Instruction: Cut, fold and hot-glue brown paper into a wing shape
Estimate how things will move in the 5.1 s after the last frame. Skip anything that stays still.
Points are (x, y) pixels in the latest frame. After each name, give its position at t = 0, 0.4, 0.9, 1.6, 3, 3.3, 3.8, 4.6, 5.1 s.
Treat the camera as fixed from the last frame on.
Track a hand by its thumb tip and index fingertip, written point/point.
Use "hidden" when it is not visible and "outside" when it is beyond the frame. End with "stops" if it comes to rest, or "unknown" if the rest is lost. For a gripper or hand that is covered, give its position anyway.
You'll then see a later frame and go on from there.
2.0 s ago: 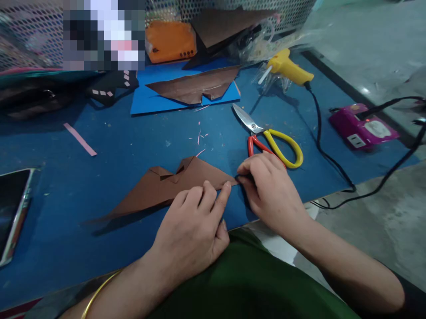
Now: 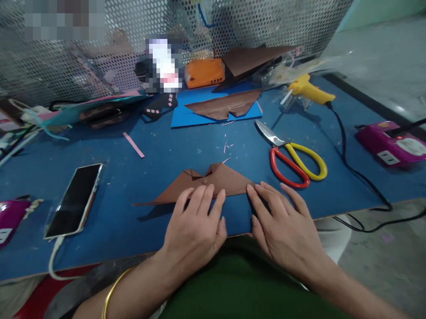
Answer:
left hand: (221, 215)/(224, 191) (211, 218)/(214, 194) (181, 202)/(186, 201) (185, 197)/(181, 208) (181, 199)/(174, 210) (181, 200)/(173, 211) (174, 201)/(165, 212) (172, 202)/(165, 210) (154, 204)/(154, 214)
right hand: (254, 213)/(248, 187) (241, 217)/(235, 191) (206, 228)/(201, 197) (206, 228)/(197, 201) (190, 234)/(186, 202) (192, 235)/(186, 202) (191, 234)/(182, 202) (181, 237)/(175, 206) (181, 235)/(173, 205)

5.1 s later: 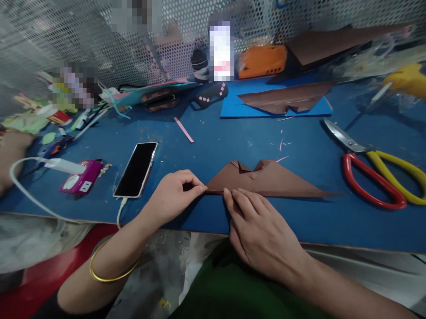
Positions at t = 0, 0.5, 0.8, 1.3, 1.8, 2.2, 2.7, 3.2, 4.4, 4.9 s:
folded brown paper wing: (252, 180) (249, 180) (249, 180) (249, 180) (249, 181) (249, 180) (247, 182) (246, 181) (240, 177) (236, 178)
left hand: (205, 185)/(203, 194) (206, 189)/(200, 197) (206, 189)/(199, 197) (208, 190)/(204, 198) (194, 192)/(192, 198) (209, 216)/(219, 199) (220, 222)/(218, 195) (192, 228)/(191, 203) (193, 219)/(197, 219) (194, 213)/(197, 219)
right hand: (231, 221)/(223, 190) (231, 222)/(221, 192) (230, 222)/(218, 194) (231, 223)/(215, 194) (230, 223)/(216, 196) (231, 224)/(217, 195) (231, 225)/(220, 200) (232, 225)/(217, 198) (214, 204)/(213, 215) (210, 205)/(210, 215)

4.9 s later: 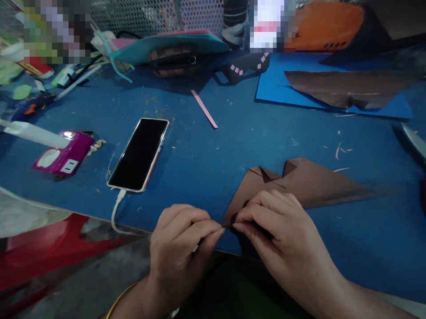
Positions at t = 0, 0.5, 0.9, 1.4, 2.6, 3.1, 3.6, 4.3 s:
folded brown paper wing: (284, 187) (285, 187) (287, 191) (288, 193) (294, 197) (275, 185) (277, 183) (288, 187)
left hand: (218, 225)/(222, 232) (213, 214)/(212, 231) (210, 218)/(219, 209) (231, 248)/(228, 220) (231, 260)/(236, 226) (248, 236)/(273, 219) (240, 232)/(272, 217) (262, 253)/(292, 226)
right hand: (242, 217)/(240, 230) (243, 213)/(243, 226) (243, 214)/(239, 226) (240, 216)/(235, 223) (281, 249)/(278, 212) (265, 245)/(267, 202) (266, 243)/(266, 200) (274, 245)/(269, 203)

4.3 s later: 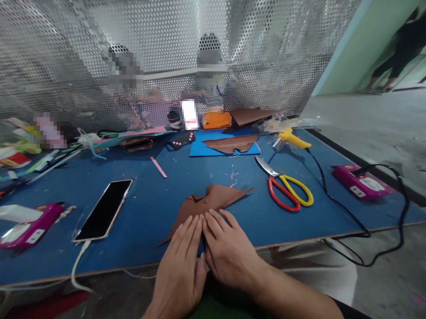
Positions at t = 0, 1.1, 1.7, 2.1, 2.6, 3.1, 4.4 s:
left hand: (196, 256)/(201, 225) (231, 249)/(214, 213) (224, 242)/(213, 215) (206, 227)/(211, 217) (203, 224)/(208, 223) (205, 222)/(210, 221) (203, 217)/(206, 224)
right hand: (202, 247)/(198, 219) (247, 209)/(244, 194) (227, 214)/(221, 211) (220, 217)/(220, 218) (224, 218)/(220, 220) (224, 212)/(216, 219) (220, 211)/(218, 218)

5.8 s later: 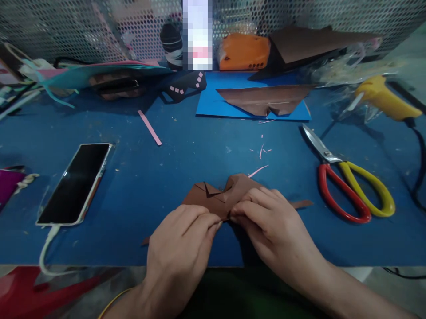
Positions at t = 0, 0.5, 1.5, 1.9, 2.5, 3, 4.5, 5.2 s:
left hand: (214, 220)/(222, 224) (214, 210)/(213, 227) (228, 237)/(230, 214) (243, 245)/(238, 210) (247, 244)/(244, 208) (246, 243)/(246, 206) (258, 238)/(264, 203) (257, 239)/(271, 204)
right hand: (243, 212)/(232, 220) (242, 206)/(239, 219) (242, 204)/(239, 214) (256, 204)/(247, 209) (258, 200)/(254, 204) (264, 202)/(263, 201) (282, 195)/(282, 192) (285, 200)/(285, 190)

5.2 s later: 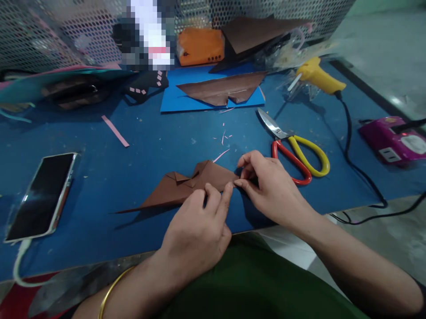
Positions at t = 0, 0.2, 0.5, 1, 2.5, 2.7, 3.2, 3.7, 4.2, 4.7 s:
left hand: (221, 217)/(231, 184) (222, 216)/(230, 183) (223, 216)/(231, 184) (221, 214)/(229, 183) (172, 201)/(175, 209) (172, 201)/(171, 212) (168, 202)/(165, 216) (164, 205)/(162, 219) (159, 207)/(155, 222) (156, 205)/(152, 220)
right hand: (242, 179)/(239, 170) (253, 175)/(250, 171) (263, 173)/(253, 167) (254, 205)/(243, 182) (190, 239)/(183, 202) (190, 236)/(182, 202) (190, 236)/(179, 206) (185, 239)/(173, 207) (181, 241)/(168, 209) (178, 241)/(167, 210)

